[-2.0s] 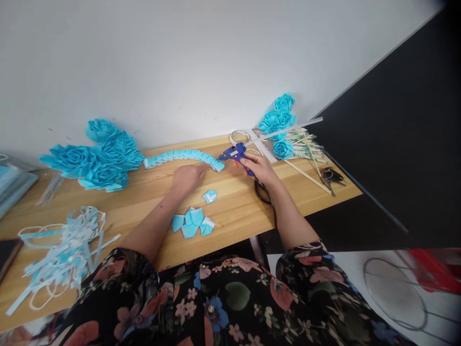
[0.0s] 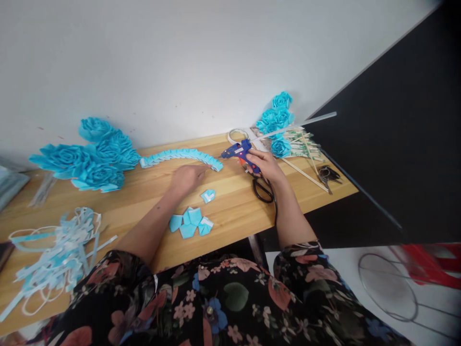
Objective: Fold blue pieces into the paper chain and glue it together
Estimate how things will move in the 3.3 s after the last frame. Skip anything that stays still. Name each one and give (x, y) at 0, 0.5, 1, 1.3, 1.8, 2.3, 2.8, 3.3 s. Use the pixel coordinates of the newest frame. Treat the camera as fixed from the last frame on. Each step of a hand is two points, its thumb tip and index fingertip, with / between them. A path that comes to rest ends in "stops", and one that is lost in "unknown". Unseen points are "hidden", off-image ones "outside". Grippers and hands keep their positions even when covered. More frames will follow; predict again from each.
blue hot glue gun: (241, 151) (243, 148) (292, 149) (298, 172) (289, 174) stops
left hand: (202, 171)/(209, 166) (199, 169)/(205, 165) (200, 169)/(205, 166) (200, 169)/(205, 167) (200, 170)/(205, 167) (200, 171)/(204, 168) (201, 173)/(206, 171) (202, 180)/(205, 177)
right hand: (245, 156)/(240, 157) (245, 154)/(240, 154) (292, 152)/(286, 160) (297, 171)/(296, 181) (301, 178)/(295, 181) (308, 185)/(304, 175) (216, 192)/(209, 187) (215, 192)/(213, 193)

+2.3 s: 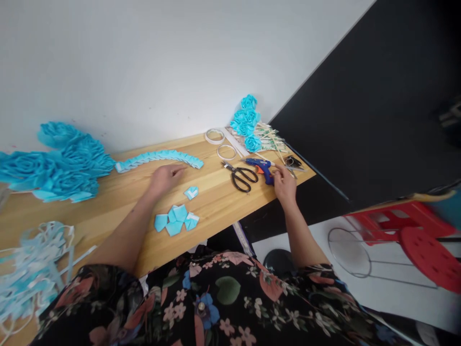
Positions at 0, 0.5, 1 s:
left hand: (182, 170)/(186, 168) (183, 173)/(188, 171) (184, 179)/(187, 176)
right hand: (278, 173)/(274, 165) (199, 188)/(192, 184) (198, 188)/(196, 190)

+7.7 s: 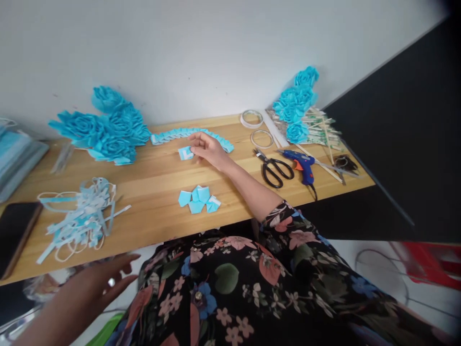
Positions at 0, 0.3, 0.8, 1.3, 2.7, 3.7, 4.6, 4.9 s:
left hand: (135, 268)/(141, 253) (169, 168)/(169, 159) (180, 152)/(178, 157) (182, 149)/(183, 157) (185, 155)/(184, 160) (184, 154)/(182, 161) (180, 153)/(178, 159) (176, 150)/(176, 156)
right hand: (190, 149)/(188, 140) (188, 154)/(185, 143) (194, 142)/(188, 137) (190, 149)/(195, 153) (190, 153)/(188, 155) (189, 148)/(191, 154) stops

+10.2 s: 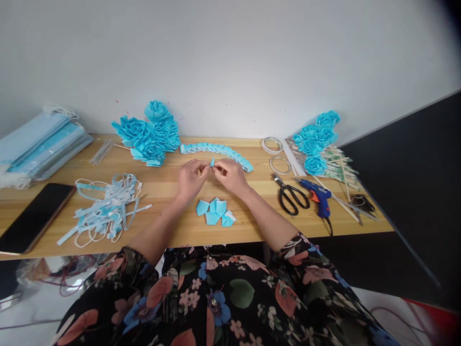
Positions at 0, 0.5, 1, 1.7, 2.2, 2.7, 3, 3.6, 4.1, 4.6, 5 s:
left hand: (208, 167)/(209, 171) (208, 167)/(209, 171) (208, 167)/(208, 172) (206, 167)/(207, 173) (206, 167)/(206, 171) (202, 158)/(202, 158) (208, 165)/(204, 169) stops

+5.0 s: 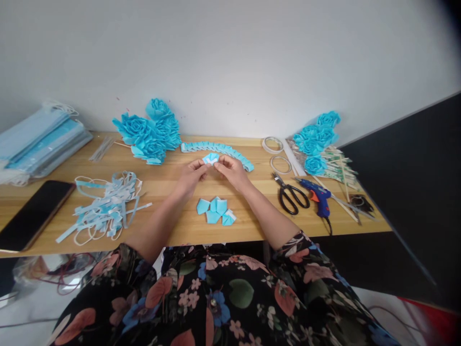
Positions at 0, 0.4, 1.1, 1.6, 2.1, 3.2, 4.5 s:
left hand: (211, 164)/(204, 171) (213, 166)/(209, 170) (205, 161)/(201, 163) (209, 164)/(211, 164) (210, 165)/(208, 168) (165, 144)/(168, 144) (214, 158)/(211, 162)
right hand: (214, 164)/(218, 168) (216, 162)/(217, 166) (213, 165)/(218, 169) (213, 166)/(212, 168) (213, 168)/(210, 169) (216, 165)/(216, 167) (221, 158)/(219, 164)

